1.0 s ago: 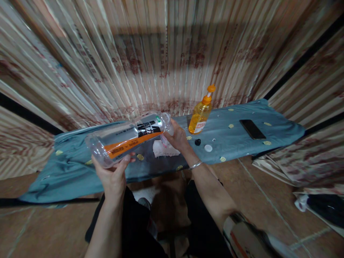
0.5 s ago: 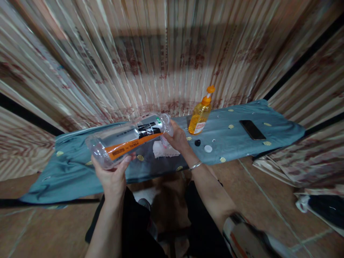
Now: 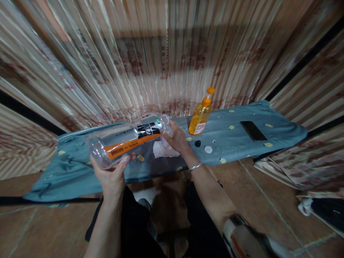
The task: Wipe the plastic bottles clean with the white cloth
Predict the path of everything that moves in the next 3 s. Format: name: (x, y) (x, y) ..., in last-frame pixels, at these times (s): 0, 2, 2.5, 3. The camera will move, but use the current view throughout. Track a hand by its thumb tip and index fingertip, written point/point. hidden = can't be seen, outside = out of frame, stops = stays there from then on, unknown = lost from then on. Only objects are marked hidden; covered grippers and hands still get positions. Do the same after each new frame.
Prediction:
left hand: (130, 154)/(111, 147) (130, 154)/(109, 144) (130, 154)/(106, 140) (129, 154)/(106, 141)

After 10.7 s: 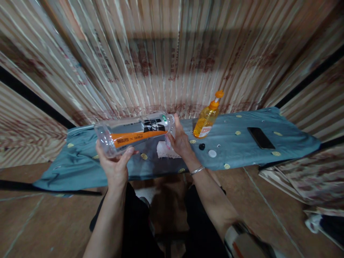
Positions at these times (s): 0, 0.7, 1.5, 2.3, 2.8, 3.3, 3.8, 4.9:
left hand: (133, 146)/(113, 137) (135, 146)/(124, 141) (139, 146)/(129, 141) (143, 143)/(133, 141) (145, 141)/(136, 141) (145, 140)/(136, 140) stops

